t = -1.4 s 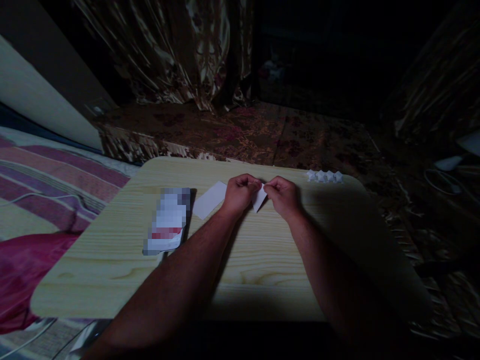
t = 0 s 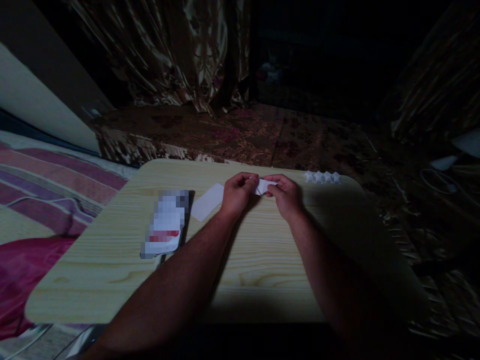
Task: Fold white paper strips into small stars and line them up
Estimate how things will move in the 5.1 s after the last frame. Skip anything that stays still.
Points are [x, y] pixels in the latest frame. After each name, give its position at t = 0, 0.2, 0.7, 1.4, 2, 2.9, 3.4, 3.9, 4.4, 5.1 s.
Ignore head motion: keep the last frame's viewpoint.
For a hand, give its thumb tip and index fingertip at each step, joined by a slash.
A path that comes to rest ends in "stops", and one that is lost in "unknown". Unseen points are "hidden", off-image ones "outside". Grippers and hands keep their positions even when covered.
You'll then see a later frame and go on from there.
left hand: [257, 180]/[257, 177] [254, 177]/[253, 177] [259, 180]/[257, 181] [261, 183]/[261, 184] [260, 184]/[260, 184] [259, 186]/[259, 189] [259, 186]/[258, 190] [261, 185]/[260, 184] stops
right hand: [268, 186]/[266, 179] [270, 182]/[273, 174] [270, 180]/[272, 185] [271, 180]/[272, 185] [268, 182]/[268, 187] [268, 183]/[269, 187] [268, 183]/[269, 188] [265, 185]/[268, 189] [263, 187]/[263, 190] [262, 187]/[265, 188]

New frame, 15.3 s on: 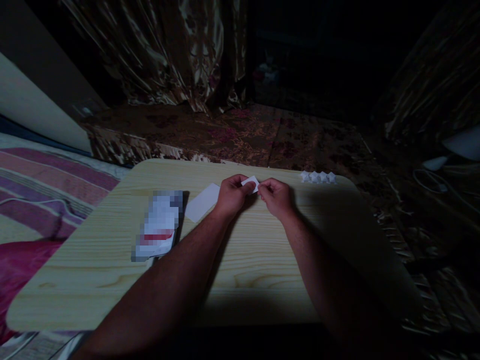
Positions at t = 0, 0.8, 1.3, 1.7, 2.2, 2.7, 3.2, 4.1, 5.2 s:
white folded paper piece: [252, 184] [259, 188] [258, 188] [258, 189] [258, 191] [257, 192] [256, 193] [256, 190] [254, 188]

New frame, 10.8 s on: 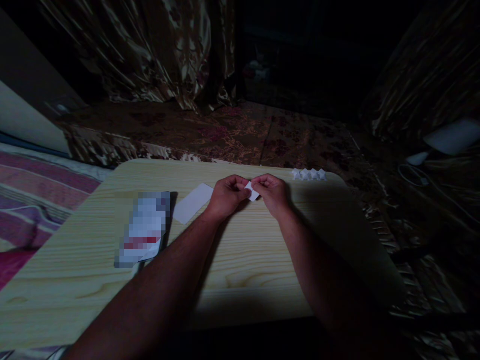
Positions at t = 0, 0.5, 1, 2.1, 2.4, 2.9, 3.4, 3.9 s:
left hand: [253, 192]/[249, 186] [253, 193]/[249, 186] [248, 186]/[246, 189] [248, 182]/[247, 186] [239, 179]/[239, 182] [243, 180]/[242, 183] [245, 181]/[244, 184] [249, 184]/[248, 180]

